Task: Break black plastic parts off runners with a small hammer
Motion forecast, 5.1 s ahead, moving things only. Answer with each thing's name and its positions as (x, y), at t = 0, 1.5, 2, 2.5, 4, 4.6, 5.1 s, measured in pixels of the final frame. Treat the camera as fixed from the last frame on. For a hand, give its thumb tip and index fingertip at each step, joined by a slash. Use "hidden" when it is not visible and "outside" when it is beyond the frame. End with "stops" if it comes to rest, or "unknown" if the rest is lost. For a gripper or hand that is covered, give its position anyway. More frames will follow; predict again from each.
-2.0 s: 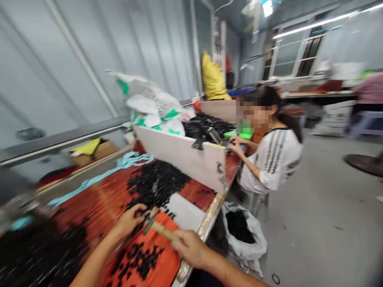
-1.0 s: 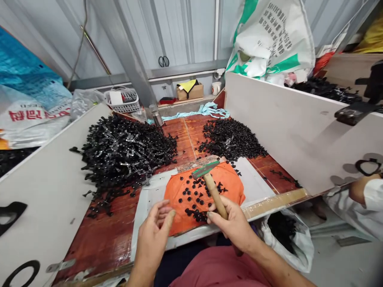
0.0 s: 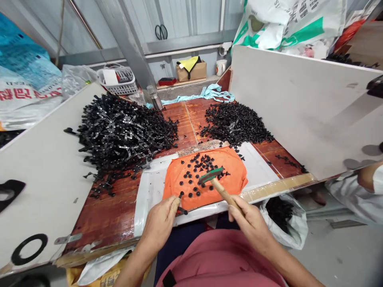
small green-headed hammer with wooden handle: (227, 197) (214, 197) (215, 197) (212, 198) (214, 198) (230, 194) (228, 196)
black plastic runner with parts: (180, 206) (186, 205) (187, 206) (187, 206) (187, 206) (180, 204) (175, 199)
left hand: (178, 199)/(176, 214) (184, 200)/(183, 211) (184, 200)/(184, 211) (184, 201)/(184, 212) (183, 201)/(182, 212) (181, 196)/(179, 215) (173, 196)/(174, 189)
right hand: (229, 206)/(228, 215) (225, 206)/(211, 189) (226, 207)/(212, 189) (223, 208)/(209, 191) (224, 209)/(211, 190) (236, 204)/(226, 184) (231, 206)/(221, 188)

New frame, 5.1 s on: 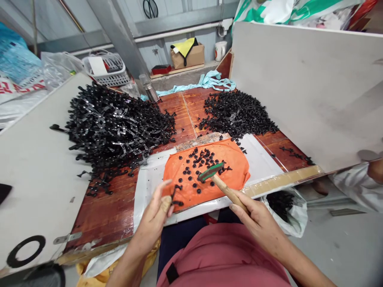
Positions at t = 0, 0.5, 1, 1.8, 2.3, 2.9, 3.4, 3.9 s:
small green-headed hammer with wooden handle: (230, 194) (231, 194) (228, 193) (210, 183) (209, 183) (208, 183) (201, 178) (207, 180)
black plastic runner with parts: (174, 197) (169, 178) (172, 180) (173, 180) (173, 180) (174, 180) (174, 181) (170, 179)
left hand: (171, 195)/(173, 186) (170, 181)/(173, 186) (172, 182)/(174, 184) (172, 182)/(177, 182) (172, 182)/(175, 183) (173, 182)/(175, 182) (172, 183)/(175, 182) (170, 181)/(174, 182)
right hand: (233, 204)/(222, 185) (233, 206)/(224, 190) (231, 204)/(221, 189) (221, 191)/(206, 175) (219, 191)/(205, 175) (218, 191)/(204, 176) (211, 189)/(200, 172) (215, 187)/(203, 171)

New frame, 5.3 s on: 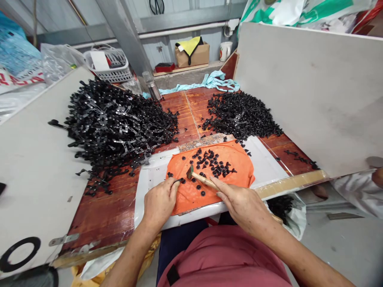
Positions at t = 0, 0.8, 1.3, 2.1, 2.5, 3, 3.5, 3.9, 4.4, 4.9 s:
small green-headed hammer with wooden handle: (214, 186) (206, 181) (209, 177) (204, 198) (227, 182) (244, 177) (242, 177) (221, 179) (212, 180) (212, 176)
black plastic runner with parts: (176, 181) (176, 181) (165, 185) (188, 204) (177, 178) (183, 175) stops
left hand: (176, 184)/(176, 185) (176, 183)/(176, 184) (171, 177)/(174, 177) (178, 207)/(180, 192) (182, 175)/(179, 174) (186, 170)/(182, 170) stops
right hand: (222, 195)/(211, 178) (216, 193)/(204, 176) (215, 189)/(206, 177) (207, 213)/(201, 213) (228, 193)/(220, 181) (247, 186)/(240, 176) (246, 187)/(239, 175) (230, 187)/(219, 171) (221, 185)/(209, 170) (217, 184)/(206, 169)

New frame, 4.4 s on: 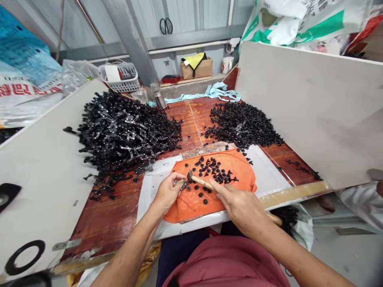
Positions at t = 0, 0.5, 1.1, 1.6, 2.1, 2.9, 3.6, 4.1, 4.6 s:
small green-headed hammer with wooden handle: (214, 188) (214, 184) (199, 189) (200, 197) (246, 191) (245, 192) (221, 195) (226, 186) (256, 184)
black plastic runner with parts: (184, 184) (185, 183) (191, 202) (194, 204) (190, 199) (190, 201) (191, 199) (191, 199) (159, 116)
left hand: (187, 180)/(185, 180) (189, 179)/(185, 179) (194, 193)/(191, 185) (194, 204)/(196, 198) (189, 182)/(190, 186) (188, 183)/(190, 186) (188, 183)/(188, 185) (188, 184)/(189, 184) (159, 114)/(153, 117)
right hand: (222, 193)/(211, 178) (219, 192)/(208, 177) (204, 198)/(204, 200) (202, 208)/(199, 208) (246, 202)/(240, 190) (247, 201)/(239, 188) (229, 200)/(217, 184) (235, 196)/(220, 178) (260, 190)/(249, 176)

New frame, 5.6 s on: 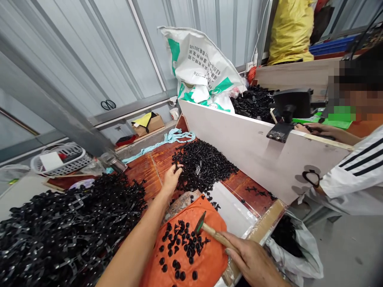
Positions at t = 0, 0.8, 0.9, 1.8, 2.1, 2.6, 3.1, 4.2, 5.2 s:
small green-headed hammer with wooden handle: (221, 238) (221, 237) (222, 235) (221, 235) (220, 234) (170, 238) (169, 242) (216, 227) (178, 248)
black plastic runner with parts: (178, 166) (146, 252) (146, 256) (146, 251) (146, 251) (146, 252) (144, 256) (149, 258) (151, 257)
left hand: (182, 169)/(184, 167) (146, 253)/(147, 264) (144, 260)/(147, 269) (141, 250)/(147, 259) (143, 250)/(148, 259) (141, 252)/(147, 263) (143, 252)/(148, 263) (150, 252)/(150, 247) (153, 251)/(152, 247)
right hand: (229, 248)/(215, 234) (227, 246)/(217, 230) (227, 246)/(218, 230) (226, 245)/(219, 230) (226, 245)/(219, 230) (178, 241)/(165, 229) (175, 243)/(161, 233) (222, 236)/(215, 222) (188, 253)/(172, 236)

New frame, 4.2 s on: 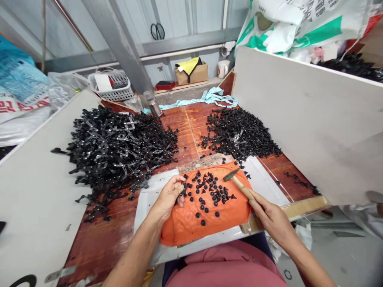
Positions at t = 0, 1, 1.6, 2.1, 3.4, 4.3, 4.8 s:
small green-headed hammer with wooden handle: (245, 191) (212, 192) (213, 183) (198, 188) (211, 200) (229, 201) (218, 199)
black plastic runner with parts: (184, 188) (184, 189) (184, 187) (190, 202) (165, 220) (183, 201) (184, 202)
left hand: (187, 185)/(184, 182) (187, 185)/(184, 182) (185, 184)/(179, 182) (176, 199)/(177, 196) (165, 204)/(168, 205) (179, 186)/(182, 191) (180, 187)/(181, 191)
right hand: (251, 201)/(244, 187) (220, 199)/(208, 182) (212, 194)/(211, 195) (195, 200)/(194, 201) (217, 208)/(203, 193) (236, 210)/(224, 194) (225, 210)/(213, 192)

